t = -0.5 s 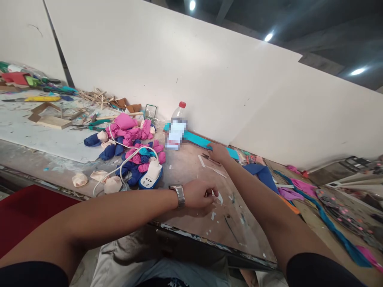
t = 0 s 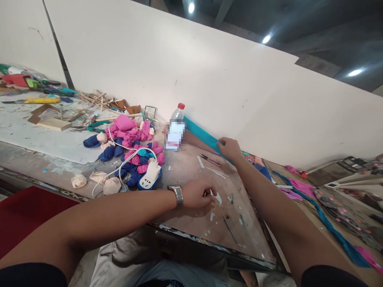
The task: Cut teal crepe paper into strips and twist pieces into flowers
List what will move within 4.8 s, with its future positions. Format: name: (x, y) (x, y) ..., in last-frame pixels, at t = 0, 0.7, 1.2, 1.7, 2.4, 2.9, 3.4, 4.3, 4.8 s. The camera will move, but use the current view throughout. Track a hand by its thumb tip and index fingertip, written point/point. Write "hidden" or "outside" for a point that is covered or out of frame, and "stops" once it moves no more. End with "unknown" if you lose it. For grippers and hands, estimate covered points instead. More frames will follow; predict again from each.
teal crepe paper sheet: (206, 137) (212, 185) (209, 183) (207, 184) (204, 185) (207, 187) (207, 190) (215, 186) (215, 194)
pink-handled scissors: (211, 162) (211, 162) (211, 162) (211, 170) (214, 168) (212, 171) (210, 174) (218, 170) (231, 164)
left hand: (214, 199)/(215, 197) (213, 178)/(209, 173) (207, 177)/(204, 169) unknown
right hand: (218, 143)/(217, 143) (216, 171)/(211, 167) (215, 172)/(213, 163) (215, 175)/(217, 174) (222, 171)/(221, 173) (213, 178)/(218, 180) (210, 180)/(215, 184) (218, 174)/(219, 175) (228, 167)/(228, 167)

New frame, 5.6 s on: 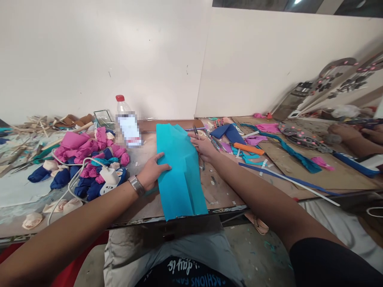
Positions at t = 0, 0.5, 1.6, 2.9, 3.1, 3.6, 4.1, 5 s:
teal crepe paper sheet: (180, 170) (183, 169) (177, 157) (175, 156) stops
pink-handled scissors: (196, 135) (194, 136) (202, 136) (202, 212) stops
left hand: (174, 166)/(166, 152) (177, 167)/(174, 156) (177, 166)/(173, 154) (170, 165)/(169, 151) stops
right hand: (187, 140)/(188, 136) (188, 143)/(187, 138) (205, 122)/(199, 133) (199, 197)/(192, 210) (198, 196)/(192, 208) (197, 196)/(193, 208) (195, 197)/(193, 209) (198, 205)/(191, 211)

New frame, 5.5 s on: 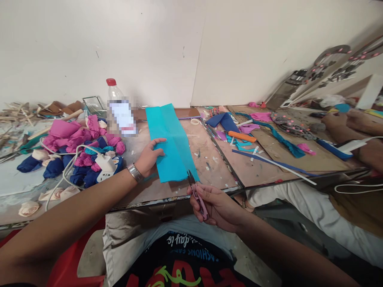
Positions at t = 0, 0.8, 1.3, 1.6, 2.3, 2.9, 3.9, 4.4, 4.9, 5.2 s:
teal crepe paper sheet: (170, 143) (170, 143) (174, 146) (173, 146) (172, 146) (172, 146) (173, 145) (176, 146) (174, 149) (174, 151)
pink-handled scissors: (196, 194) (196, 194) (196, 191) (196, 188) (195, 188) (195, 190) (195, 187) (192, 182) (193, 187) (195, 184)
left hand: (167, 154)/(166, 140) (167, 154)/(166, 139) (170, 155)/(169, 142) (171, 156)/(170, 143) (170, 156)/(170, 142) (169, 156)/(170, 143) (170, 155)/(170, 142) (170, 152)/(169, 140) (173, 150)/(169, 140) (175, 153)/(170, 143)
right hand: (195, 186)/(189, 193) (196, 186)/(189, 195) (194, 182)/(186, 188) (194, 180)/(187, 189) (193, 180)/(186, 188) (193, 181)/(186, 190) (195, 177)/(187, 186) (192, 181)/(188, 187) (193, 183)/(191, 195) (195, 178)/(197, 194)

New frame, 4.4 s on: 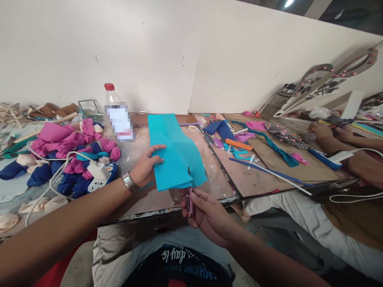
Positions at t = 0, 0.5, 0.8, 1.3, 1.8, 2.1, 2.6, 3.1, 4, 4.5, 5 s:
left hand: (167, 160)/(166, 147) (170, 158)/(166, 147) (172, 161)/(167, 150) (172, 162)/(170, 153) stops
right hand: (189, 193)/(185, 198) (191, 195)/(188, 207) (193, 189)/(194, 206) (192, 191)/(195, 206) (195, 191)/(196, 206) (193, 190)/(197, 206) (193, 191)/(196, 206) (192, 191)/(195, 206) (192, 193)/(188, 203) (193, 193)/(196, 209) (193, 193)/(194, 206)

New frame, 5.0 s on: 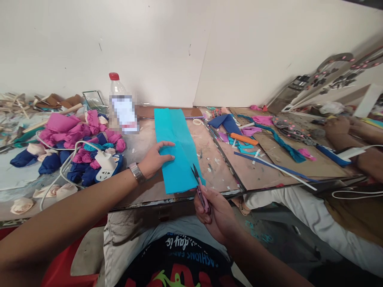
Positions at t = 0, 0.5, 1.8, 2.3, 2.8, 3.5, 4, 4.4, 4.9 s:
teal crepe paper sheet: (177, 151) (178, 152) (178, 152) (178, 152) (179, 155) (179, 155) (179, 157) stops
pink-handled scissors: (200, 188) (199, 185) (198, 181) (198, 183) (198, 180) (197, 179) (197, 176) stops
right hand: (200, 185)/(199, 197) (198, 181)/(201, 195) (197, 180)/(200, 194) (197, 180)/(200, 193) (198, 177)/(199, 191) (197, 178)/(199, 192) (198, 176)/(199, 189) (197, 176)/(197, 186) (197, 177)/(199, 189)

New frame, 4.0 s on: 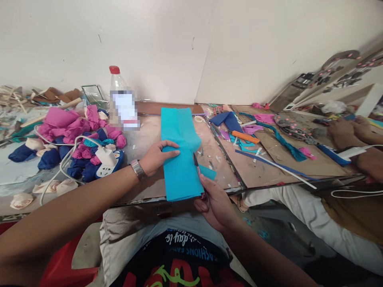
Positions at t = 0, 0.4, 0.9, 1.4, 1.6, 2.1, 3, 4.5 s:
teal crepe paper sheet: (181, 154) (181, 155) (181, 156) (181, 155) (181, 155) (180, 157) (180, 159) (181, 163)
pink-handled scissors: (199, 173) (198, 172) (199, 173) (196, 176) (196, 180) (195, 183) (197, 181) (198, 189)
left hand: (183, 151)/(178, 148) (184, 153)/(180, 148) (184, 153)/(180, 149) (183, 152)/(180, 148) (182, 148)/(180, 149) (179, 146)/(181, 149) (182, 149)/(182, 153) (183, 154)/(184, 160)
right hand: (201, 174)/(200, 187) (200, 173)/(199, 183) (200, 174)/(200, 187) (196, 176)/(192, 179) (194, 181)/(193, 185) (194, 182)/(193, 190) (194, 182)/(191, 188) (196, 183)/(196, 196)

